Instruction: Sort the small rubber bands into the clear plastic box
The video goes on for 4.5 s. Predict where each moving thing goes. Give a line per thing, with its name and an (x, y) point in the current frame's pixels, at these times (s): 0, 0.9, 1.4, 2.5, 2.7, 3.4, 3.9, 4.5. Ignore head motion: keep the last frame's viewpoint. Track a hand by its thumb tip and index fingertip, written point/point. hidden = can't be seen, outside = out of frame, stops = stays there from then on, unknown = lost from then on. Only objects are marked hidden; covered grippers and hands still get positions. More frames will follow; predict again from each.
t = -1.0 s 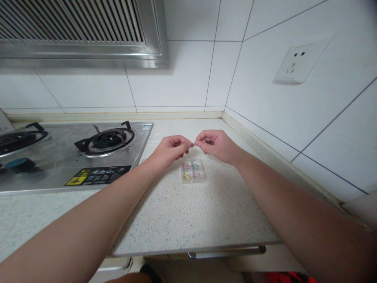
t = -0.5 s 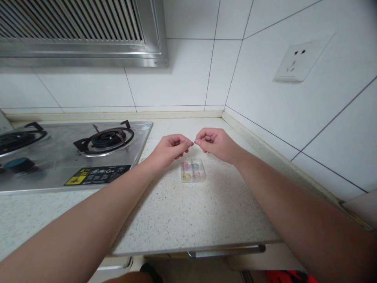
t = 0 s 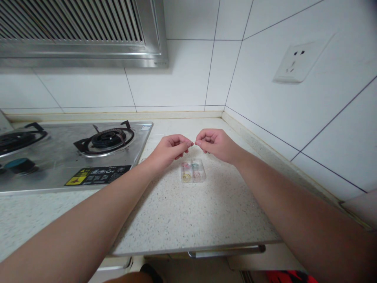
small green rubber band: (194, 144) (195, 163) (195, 164) hidden hidden hidden hidden hidden
small pale pink rubber band: hidden hidden hidden hidden hidden hidden (154, 157) (194, 140)
left hand: (193, 143)/(190, 148) (189, 143)/(191, 147) (190, 143)/(191, 148) (184, 138)/(184, 143) (175, 136)/(175, 140) (143, 160)/(144, 159) (151, 158)/(151, 159) (192, 136)/(191, 138)
right hand: (195, 143)/(197, 146) (199, 164)/(198, 165) (199, 163)/(199, 165) (199, 152)/(198, 154) (200, 151)/(199, 153) (200, 151)/(199, 153) (200, 151)/(199, 153) (195, 141)/(197, 144)

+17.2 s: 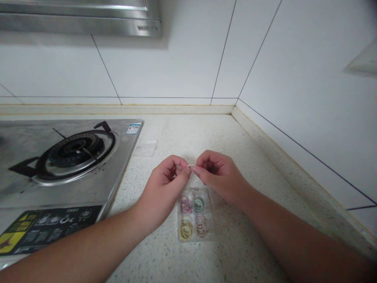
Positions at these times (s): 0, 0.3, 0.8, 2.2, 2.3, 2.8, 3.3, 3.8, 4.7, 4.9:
clear plastic compartment box: (195, 215) (195, 215) (195, 215) (195, 215) (196, 212) (196, 189) (198, 193) stops
clear plastic lid: (146, 148) (146, 148) (146, 148) (146, 148) (146, 148) (146, 148) (146, 148) (146, 147) (155, 149) (166, 154)
small pale pink rubber band: (191, 167) (192, 168) (204, 223) hidden hidden hidden hidden hidden hidden hidden
left hand: (192, 166)/(188, 172) (188, 165)/(188, 173) (186, 164)/(189, 172) (210, 217)/(206, 183) (206, 252)/(211, 192) (200, 215)/(203, 176) (185, 177)/(185, 163) (151, 160)/(146, 135) (162, 148)/(166, 146) (155, 135)/(179, 148)
right hand: (190, 174)/(198, 173) (191, 173)/(198, 173) (205, 225)/(207, 219) (206, 158)/(203, 162) (208, 154)/(204, 158) (208, 152)/(205, 157) (212, 147)/(207, 153) (211, 148)/(206, 154) (204, 154)/(201, 157) (201, 161)/(197, 151)

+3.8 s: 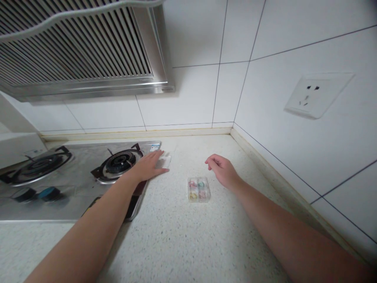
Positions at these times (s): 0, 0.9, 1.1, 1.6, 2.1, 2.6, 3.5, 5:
clear plastic lid: (164, 161) (171, 161) (178, 163) (191, 171) (198, 164) (191, 161) (197, 179) (198, 182)
left hand: (167, 170)/(164, 152) (176, 159)/(178, 160) (172, 151)/(186, 160) (180, 158)/(203, 170) (185, 163)/(195, 166) (182, 157)/(186, 160) (189, 175)/(190, 173) (191, 181)/(190, 179)
right hand: (209, 160)/(206, 165) (204, 164)/(202, 167) (201, 169)/(199, 162) (192, 184)/(192, 160) (195, 172)/(203, 152) (203, 164)/(203, 162) (202, 170)/(211, 185) (204, 179)/(214, 190)

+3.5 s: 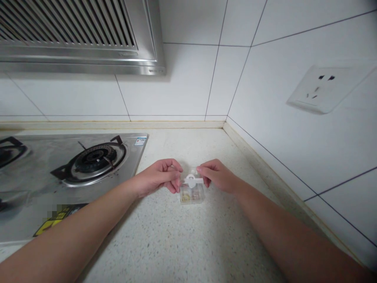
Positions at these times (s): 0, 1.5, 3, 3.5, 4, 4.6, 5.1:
clear plastic compartment box: (192, 191) (192, 191) (191, 165) (188, 164) (188, 163) (188, 163) (187, 160)
clear plastic lid: (190, 178) (191, 181) (190, 158) (188, 157) stops
left hand: (182, 175)/(182, 172) (183, 180)/(182, 177) (184, 169)/(184, 157) (180, 162)/(183, 156) (182, 163)/(183, 156) (182, 162)/(181, 153) (178, 158)/(180, 152)
right hand: (196, 168)/(205, 184) (197, 177)/(208, 189) (198, 172)/(194, 156) (192, 176)/(195, 153) (195, 161)/(193, 154) (197, 161)/(193, 155) (191, 171)/(192, 151)

